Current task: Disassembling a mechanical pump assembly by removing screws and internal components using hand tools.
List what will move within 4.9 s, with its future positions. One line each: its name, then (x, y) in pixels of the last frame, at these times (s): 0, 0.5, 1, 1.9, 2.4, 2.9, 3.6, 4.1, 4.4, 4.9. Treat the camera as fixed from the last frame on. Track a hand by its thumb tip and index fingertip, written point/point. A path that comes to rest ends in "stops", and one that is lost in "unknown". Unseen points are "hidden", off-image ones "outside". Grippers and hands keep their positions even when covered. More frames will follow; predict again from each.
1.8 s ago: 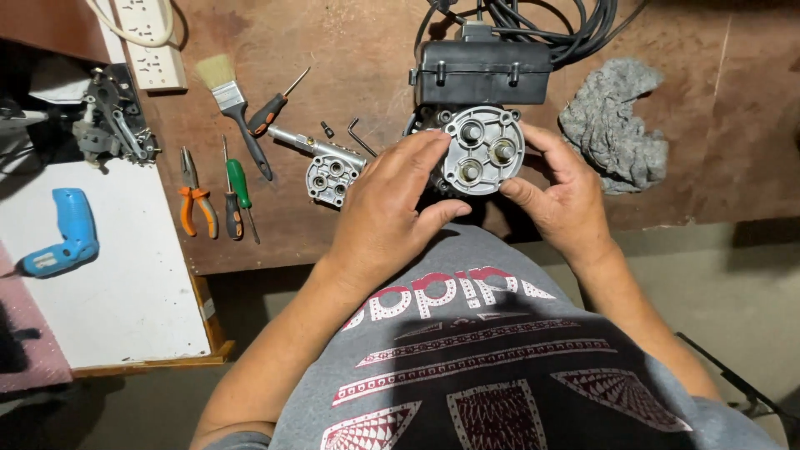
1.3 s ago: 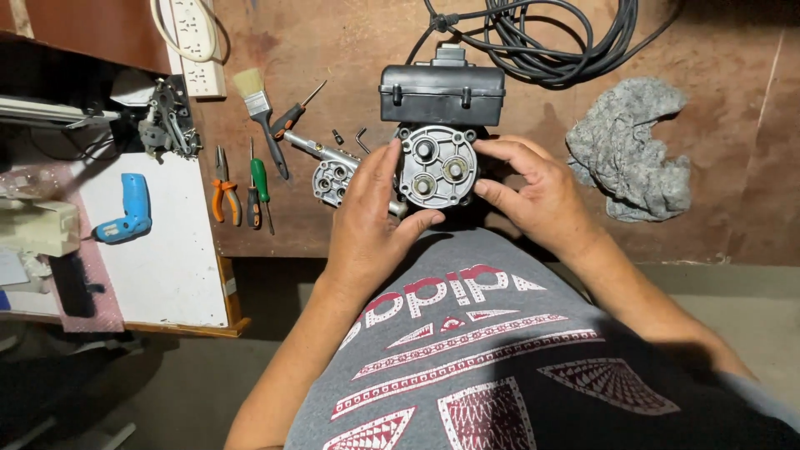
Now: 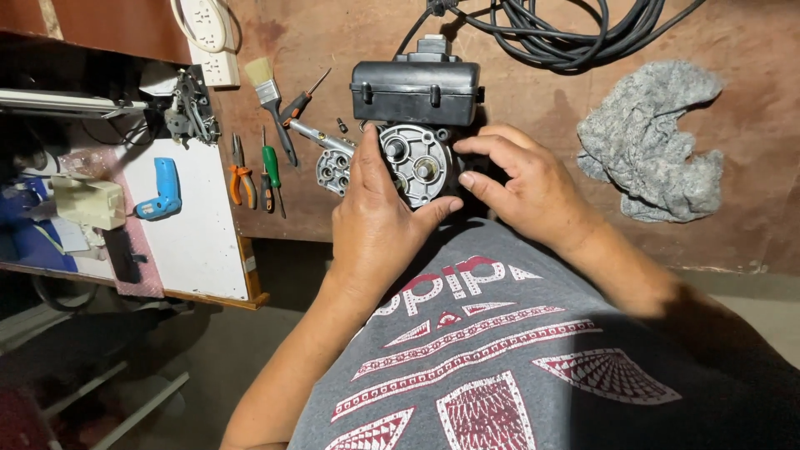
left hand: (459, 210)/(365, 124) (437, 219)/(366, 122) (450, 207)/(381, 126) (450, 209)/(378, 131) (447, 209)/(380, 136) (434, 214)/(375, 148) (398, 193)/(391, 183) (395, 198)/(388, 186) stops
right hand: (461, 173)/(459, 141) (427, 167)/(460, 152) (445, 165)/(467, 157) (449, 169)/(465, 154) (456, 166)/(466, 148) (457, 172)/(462, 152) (459, 183)/(463, 151) (454, 190)/(459, 156) stops

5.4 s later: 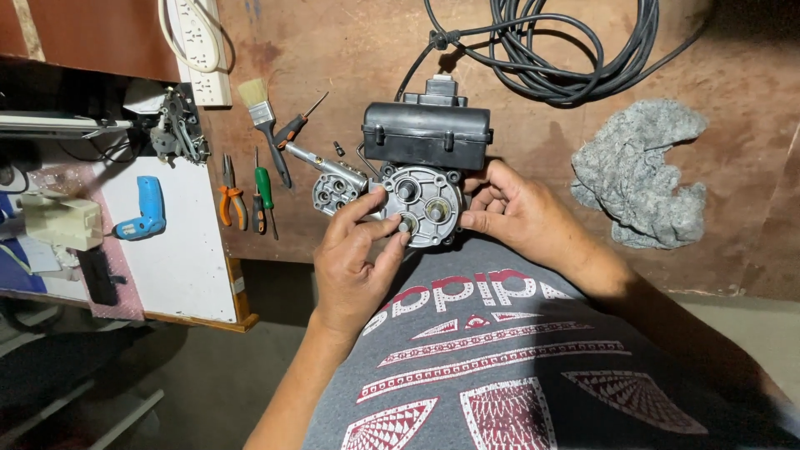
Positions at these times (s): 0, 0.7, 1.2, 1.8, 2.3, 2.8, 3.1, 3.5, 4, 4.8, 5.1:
silver pump manifold with pipes: (335, 190) (335, 190) (335, 190) (335, 190) (335, 190) (340, 187) (318, 185) (307, 187) stops
left hand: (406, 232)/(399, 219) (404, 234)/(398, 219) (403, 244)/(396, 218) (383, 262)/(382, 244) (350, 262)/(348, 244) (366, 211)/(321, 166) (343, 205)/(300, 167) (350, 128)/(356, 132) (343, 38)/(338, 41) outside unknown
right hand: (461, 221)/(464, 187) (458, 219)/(461, 182) (464, 215)/(469, 180) (459, 221)/(472, 185) (445, 234)/(478, 169) (467, 225)/(487, 213) (455, 239)/(482, 227) (535, 184)/(548, 169) (563, 134)/(566, 123) (560, 125)/(559, 122) (562, 126)/(560, 123)

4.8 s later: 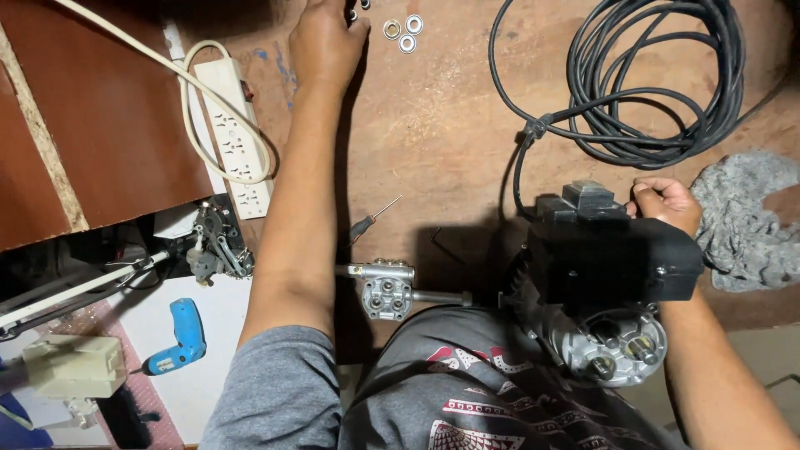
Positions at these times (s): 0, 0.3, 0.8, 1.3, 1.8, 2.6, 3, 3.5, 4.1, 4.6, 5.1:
right hand: (638, 184)/(637, 182) (640, 185)/(638, 182) (640, 185)/(638, 185) (638, 179)/(635, 176) (659, 179)/(662, 172) (629, 239)/(630, 229) (611, 260)/(611, 250) (628, 265)/(627, 255) (626, 183)/(625, 174) (626, 179)/(628, 171) (628, 186)/(624, 181)

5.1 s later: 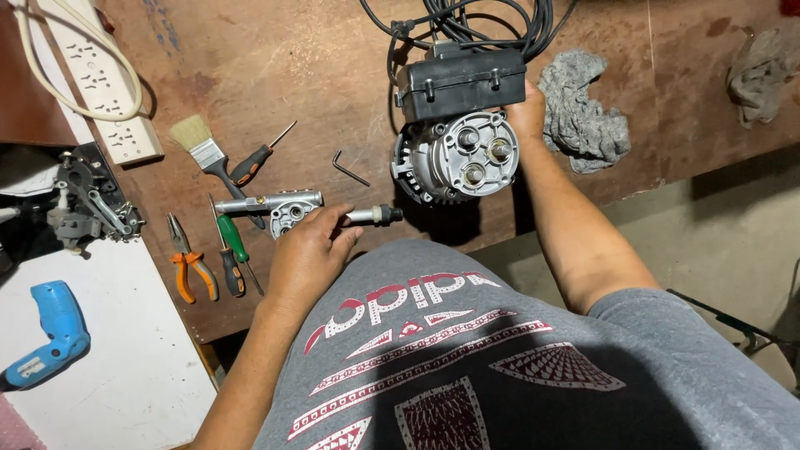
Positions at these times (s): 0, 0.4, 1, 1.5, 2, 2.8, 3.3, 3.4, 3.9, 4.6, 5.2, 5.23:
left hand: (359, 230)/(351, 205) (357, 232)/(351, 207) (357, 233)/(352, 208) (362, 230)/(353, 206) (369, 231)/(361, 209) (441, 227)/(428, 198) (356, 274)/(340, 261) (337, 272)/(320, 263) (217, 279)/(208, 273) (310, 223)/(305, 216) (337, 145)/(336, 144) (335, 140)/(339, 140)
right hand: (501, 91)/(497, 87) (502, 95)/(503, 93) (502, 93)/(505, 95) (502, 93)/(506, 94) (499, 92)/(502, 90) (498, 100)/(494, 95) (493, 166)/(493, 162) (487, 187)/(489, 180) (492, 201)/(507, 196) (495, 209)/(504, 203) (511, 208)/(511, 203) (512, 208)/(512, 203)

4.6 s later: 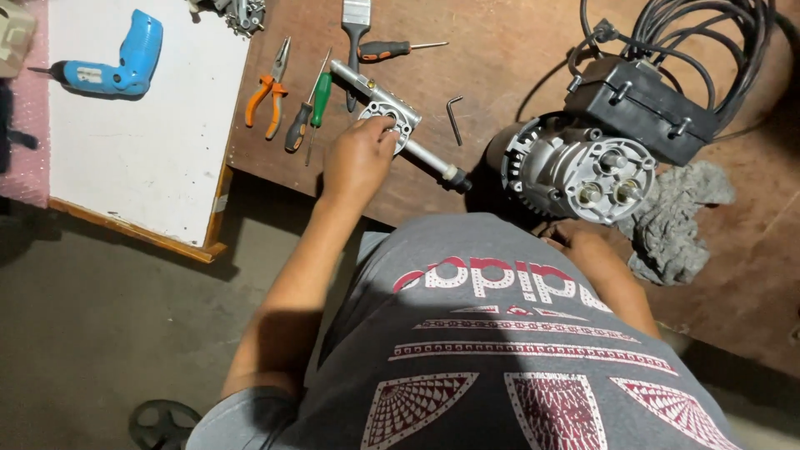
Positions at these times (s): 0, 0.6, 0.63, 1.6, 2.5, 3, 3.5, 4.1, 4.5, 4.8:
L-shaped hex key: (452, 121) (462, 119) (472, 108) hidden hidden (614, 228) (623, 224) (621, 222) (629, 222) (660, 158)
left hand: (396, 132)/(396, 123) (466, 86)/(464, 85) (472, 79)/(472, 83) (597, 204)/(607, 202) (672, 307)/(715, 279) (622, 172)/(649, 144) (607, 164)/(637, 147) (599, 160)/(634, 152) (587, 157)/(628, 154) (587, 158)/(631, 151)
right hand: (543, 242)/(552, 243) (559, 251)/(559, 248) (560, 252)/(559, 248) (563, 248)/(572, 242) (642, 308)/(625, 294) (624, 241)/(620, 236) (619, 231)/(622, 247) (621, 224)/(647, 251) (627, 228)/(664, 235) (667, 170)/(668, 194)

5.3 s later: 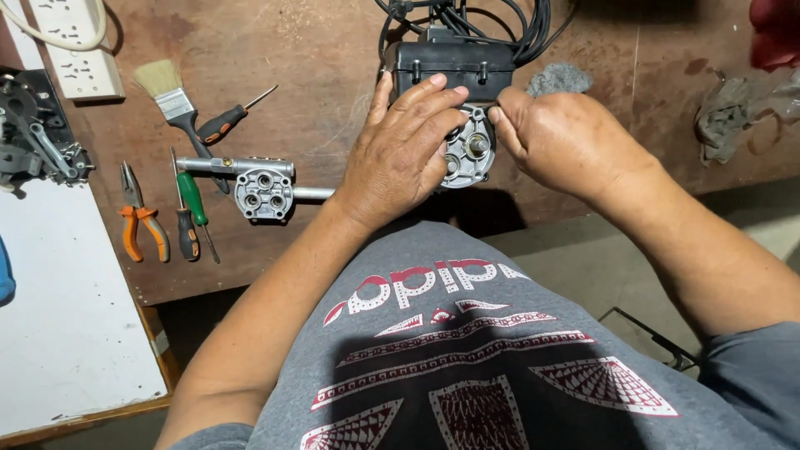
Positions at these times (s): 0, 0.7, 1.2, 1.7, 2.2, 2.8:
L-shaped hex key: (489, 106) (509, 70) (468, 77) (428, 83) (435, 113) (430, 88)
left hand: (436, 143)/(464, 120) (449, 144)/(458, 101) (421, 102)/(430, 85) (417, 107)/(421, 91) (431, 106)/(442, 99) (421, 110)/(429, 111)
right hand: (494, 118)/(518, 122) (511, 95)/(530, 98) (425, 110)/(416, 96) (431, 92)/(435, 81) (435, 106)/(434, 99) (439, 102)/(435, 88)

